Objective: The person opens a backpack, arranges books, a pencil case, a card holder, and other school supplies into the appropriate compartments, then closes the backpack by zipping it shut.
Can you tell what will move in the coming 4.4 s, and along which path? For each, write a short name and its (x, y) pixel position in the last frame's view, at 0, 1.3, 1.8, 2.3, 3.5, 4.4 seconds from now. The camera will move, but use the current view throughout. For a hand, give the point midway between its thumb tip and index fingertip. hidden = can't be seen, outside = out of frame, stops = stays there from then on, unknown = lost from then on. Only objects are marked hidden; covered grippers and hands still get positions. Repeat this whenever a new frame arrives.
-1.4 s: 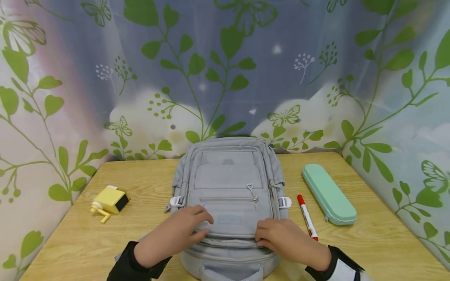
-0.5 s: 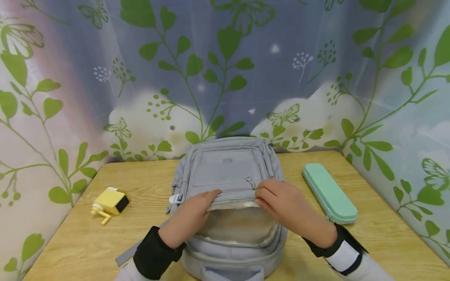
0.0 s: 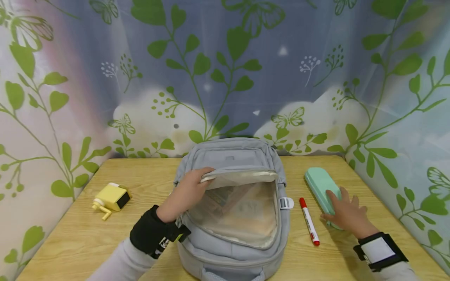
mint green pencil case: (326, 195) (227, 186) hidden hidden hidden hidden
yellow crank pencil sharpener: (112, 198) (112, 198) (112, 198) (112, 198) (117, 196) (180, 228)
left hand: (218, 176) (225, 175) (227, 177) (217, 174) (124, 187) (185, 215)
right hand: (319, 200) (227, 184) unknown

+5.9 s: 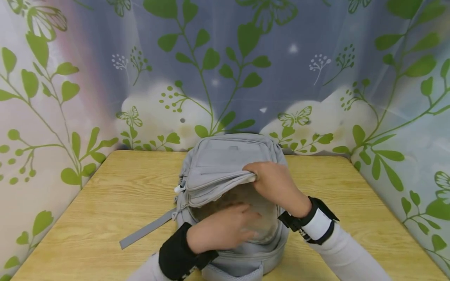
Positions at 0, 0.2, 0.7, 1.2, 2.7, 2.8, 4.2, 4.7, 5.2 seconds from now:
right hand: (246, 177) (248, 188) (244, 220) (229, 216) (241, 253) (248, 247) (281, 171) (275, 179) (277, 186)

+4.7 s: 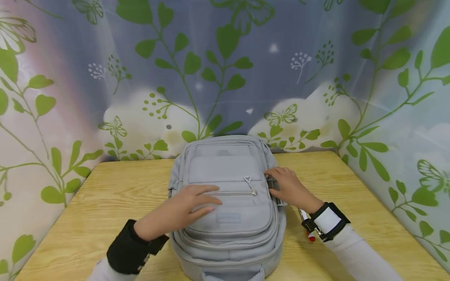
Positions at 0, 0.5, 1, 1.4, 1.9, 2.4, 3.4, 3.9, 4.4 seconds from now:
left hand: (219, 204) (225, 174) (224, 174) (225, 173) (224, 181) (240, 245) (204, 232) (172, 194) (182, 195)
right hand: (266, 180) (268, 186) (276, 208) (261, 236) (234, 243) (240, 233) (244, 218) stops

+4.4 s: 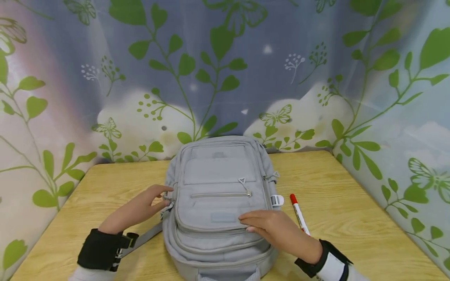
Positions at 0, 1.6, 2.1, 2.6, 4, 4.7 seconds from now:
red and white marker: (300, 215) (247, 204) hidden hidden hidden hidden
left hand: (178, 196) (213, 177) (211, 179) (207, 198) (178, 207) (205, 244)
right hand: (243, 221) (255, 209) unknown

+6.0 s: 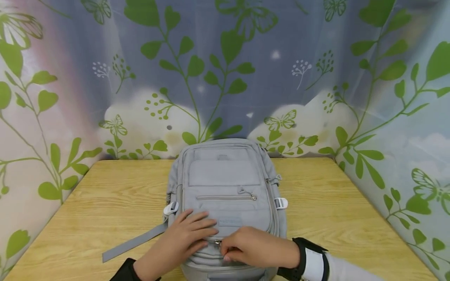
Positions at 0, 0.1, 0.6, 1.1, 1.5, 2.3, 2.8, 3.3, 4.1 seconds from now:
left hand: (214, 234) (214, 233) (212, 233) (209, 233) (208, 234) (192, 194) (186, 177) (179, 192) (193, 224)
right hand: (224, 254) (226, 249) (266, 239) (280, 210) (268, 183) (265, 187) (266, 227) (271, 216) (267, 193)

